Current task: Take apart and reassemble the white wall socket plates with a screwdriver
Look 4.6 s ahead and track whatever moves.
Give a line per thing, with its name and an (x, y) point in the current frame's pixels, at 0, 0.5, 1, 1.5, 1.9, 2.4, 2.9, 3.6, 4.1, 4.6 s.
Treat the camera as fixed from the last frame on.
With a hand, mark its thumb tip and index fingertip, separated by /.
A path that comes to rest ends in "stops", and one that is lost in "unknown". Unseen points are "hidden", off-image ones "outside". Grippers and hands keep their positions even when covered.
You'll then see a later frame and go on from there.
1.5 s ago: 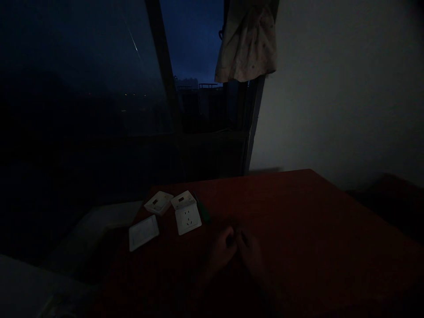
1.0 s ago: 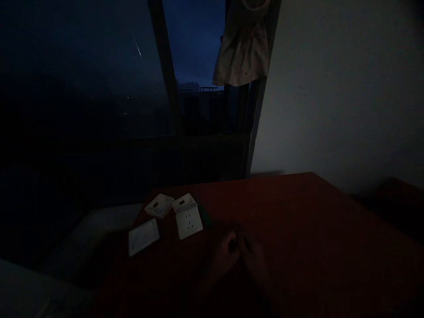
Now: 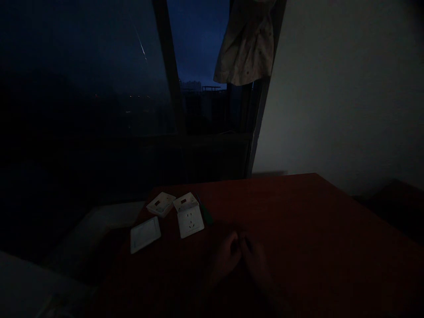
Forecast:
green-handled screwdriver: (205, 212) (205, 212) (205, 212) (205, 212) (205, 212) (205, 212) (207, 211) (218, 214) (244, 209) (255, 216)
white square mounting box: (186, 201) (186, 201) (186, 201) (186, 201) (186, 201) (186, 201) (190, 200) (207, 200) (219, 199) (236, 218)
left hand: (240, 247)/(240, 248) (240, 247)/(241, 248) (239, 248)/(241, 248) (236, 247)/(239, 247) (199, 235)/(200, 219) (193, 220)/(187, 205) (191, 201)/(191, 197) (205, 198)/(203, 192) (229, 210)/(226, 210) (228, 232)/(225, 210)
right hand: (241, 238)/(238, 246) (241, 239)/(237, 246) (241, 239)/(237, 246) (240, 239)/(235, 245) (232, 233)/(226, 232) (209, 218)/(211, 206) (212, 215)/(213, 206) (219, 230)/(223, 218) (246, 222)/(245, 213) (254, 226)/(251, 224)

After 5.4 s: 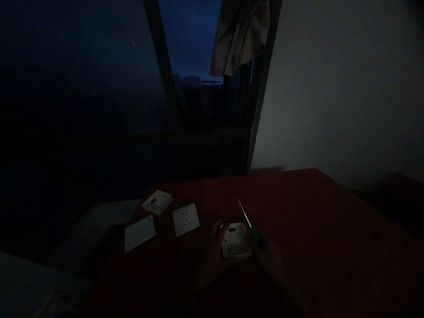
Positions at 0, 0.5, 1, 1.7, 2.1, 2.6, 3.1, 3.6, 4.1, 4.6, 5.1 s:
green-handled screwdriver: (252, 228) (253, 227) (251, 228) (261, 226) (258, 278) (254, 290) (254, 289) (252, 287) (247, 284) stops
white five-hole socket plate: (186, 219) (186, 219) (197, 230) (212, 246) (211, 246) (212, 245) (212, 245) (212, 244) (215, 249) (211, 247) (211, 247)
white socket cover frame: (186, 219) (186, 219) (197, 230) (212, 246) (211, 246) (212, 245) (212, 245) (212, 244) (215, 244) (203, 221) (209, 214)
left hand: (234, 261)/(230, 224) (191, 216)/(189, 207) unknown
right hand: (249, 237)/(247, 233) (251, 236)/(248, 232) (248, 237)/(248, 231) (257, 233)/(255, 231) (264, 296)/(257, 271) (263, 310)/(253, 284) (263, 310)/(253, 284) (261, 310)/(253, 285) (254, 301)/(246, 280) (256, 304)/(248, 282) (257, 305)/(250, 282)

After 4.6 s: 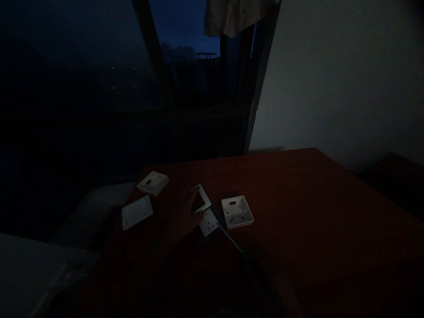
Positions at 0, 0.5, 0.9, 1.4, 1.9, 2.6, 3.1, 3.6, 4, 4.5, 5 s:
green-handled screwdriver: (244, 254) (244, 253) (248, 250) (255, 239) (255, 195) (251, 197) (249, 199) stops
white square mounting box: (237, 212) (237, 212) (237, 212) (237, 212) (237, 212) (237, 212) (245, 219) (244, 220) (242, 222) (237, 225) (237, 226)
white five-hole socket plate: (209, 223) (209, 223) (209, 223) (210, 222) (238, 209) (238, 210) (237, 211) (236, 212) (235, 212) (232, 214) (232, 215)
left hand: (202, 211)/(202, 188) (207, 203)/(213, 185) (213, 215)/(211, 197) (211, 232)/(210, 206) (244, 225)/(243, 196) (244, 224)/(244, 198) (240, 225)/(242, 200) (240, 226)/(239, 200) (239, 226)/(239, 200) (234, 229)/(236, 203) (235, 229)/(236, 202)
right hand: (250, 267)/(243, 250) (251, 268)/(245, 250) (253, 264)/(247, 248) (261, 251)/(255, 238) (257, 203)/(252, 201) (254, 204)/(249, 199) (252, 207)/(249, 200) stops

